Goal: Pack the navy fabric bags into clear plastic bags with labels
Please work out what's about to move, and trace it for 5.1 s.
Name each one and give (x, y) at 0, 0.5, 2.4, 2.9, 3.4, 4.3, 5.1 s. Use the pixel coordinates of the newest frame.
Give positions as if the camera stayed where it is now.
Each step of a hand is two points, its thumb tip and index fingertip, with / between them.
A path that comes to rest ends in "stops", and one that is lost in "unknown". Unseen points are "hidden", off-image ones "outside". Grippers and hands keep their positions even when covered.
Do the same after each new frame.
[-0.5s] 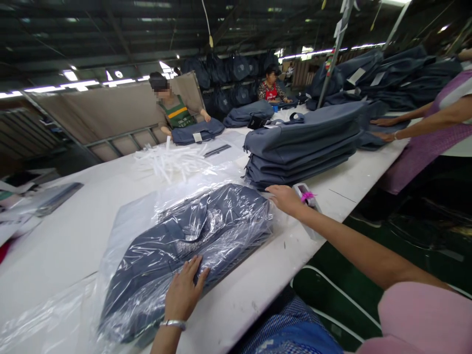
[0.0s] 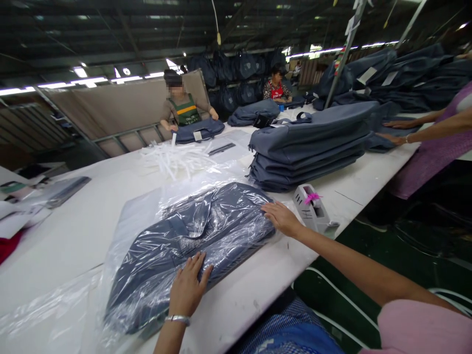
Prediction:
navy fabric bag in clear plastic bag: (190, 251) (190, 249) (215, 216) (207, 232) (195, 243) (194, 247) (192, 250)
right hand: (264, 216)/(259, 208) (257, 209)/(259, 207) (264, 235)/(261, 236) (266, 247)/(263, 240) (267, 248)/(266, 242) (278, 220)/(270, 202) (302, 220)/(300, 218)

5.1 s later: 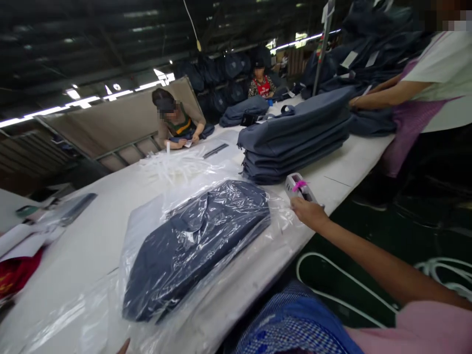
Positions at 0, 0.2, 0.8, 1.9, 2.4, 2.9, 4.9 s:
navy fabric bag in clear plastic bag: (195, 246) (201, 241) (204, 239) (199, 245) (201, 244) (203, 242) (192, 251)

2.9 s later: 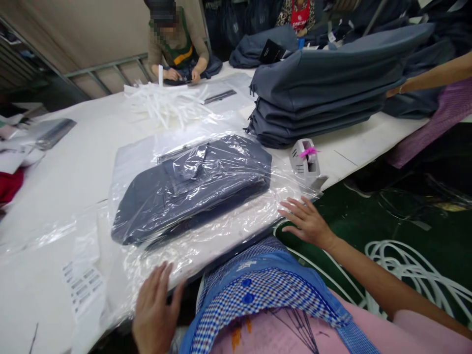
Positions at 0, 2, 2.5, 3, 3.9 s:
navy fabric bag in clear plastic bag: (193, 190) (182, 196) (182, 195) (184, 193) (192, 191)
right hand: (287, 226)/(280, 212) (281, 186)/(274, 186) (275, 180)/(269, 180) (273, 191)/(263, 190) (257, 170)/(267, 176)

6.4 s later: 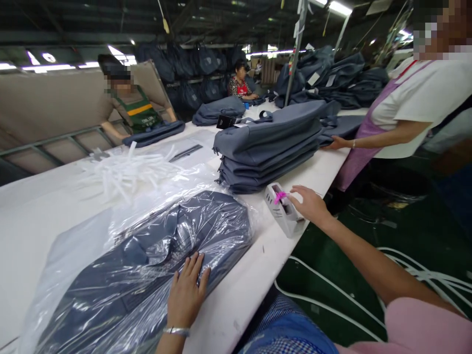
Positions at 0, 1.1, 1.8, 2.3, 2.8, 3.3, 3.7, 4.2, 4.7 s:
navy fabric bag in clear plastic bag: (151, 270) (157, 264) (144, 282) (144, 275) (145, 272) (147, 272) (148, 285) (182, 252) (183, 254)
left hand: (206, 271)/(202, 254) (205, 270)/(200, 253) (208, 271)/(204, 254) (211, 275)/(206, 256) (211, 275)/(206, 256) (212, 275)/(206, 256) (211, 271)/(206, 254) (207, 270)/(204, 256) outside
right hand: (286, 198)/(285, 195) (306, 231)/(306, 235) (245, 233)/(248, 229) (236, 224)/(238, 220) (239, 230)/(243, 225) (233, 219)/(234, 214) (233, 215)/(231, 206) (199, 259)/(191, 242) (200, 258)/(191, 239)

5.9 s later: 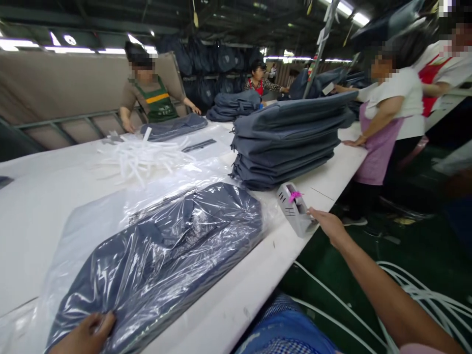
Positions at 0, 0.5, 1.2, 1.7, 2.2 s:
right hand: (310, 208)/(308, 211) (324, 218)/(320, 219) (283, 258)/(279, 255) (138, 300)/(145, 298) (125, 306)/(132, 295)

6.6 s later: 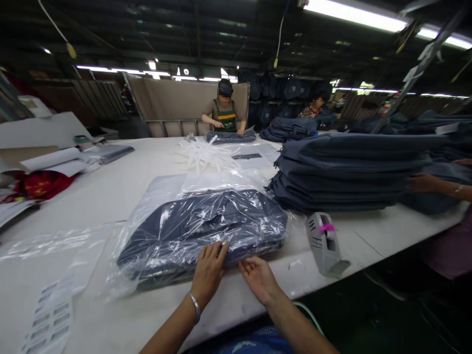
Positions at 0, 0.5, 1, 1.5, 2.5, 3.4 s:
navy fabric bag in clear plastic bag: (206, 233) (209, 228) (184, 147) (223, 249) (212, 239) (212, 239)
left hand: (221, 265)/(230, 244) (216, 246)/(227, 232) (148, 152)/(148, 155) (182, 257)/(187, 250) (58, 344)/(62, 331) (65, 340)/(70, 327)
right hand: (247, 262)/(252, 256) (234, 235)/(237, 230) (238, 179)/(245, 168) (231, 202)/(233, 199) (86, 328)/(86, 315) (81, 327)/(82, 321)

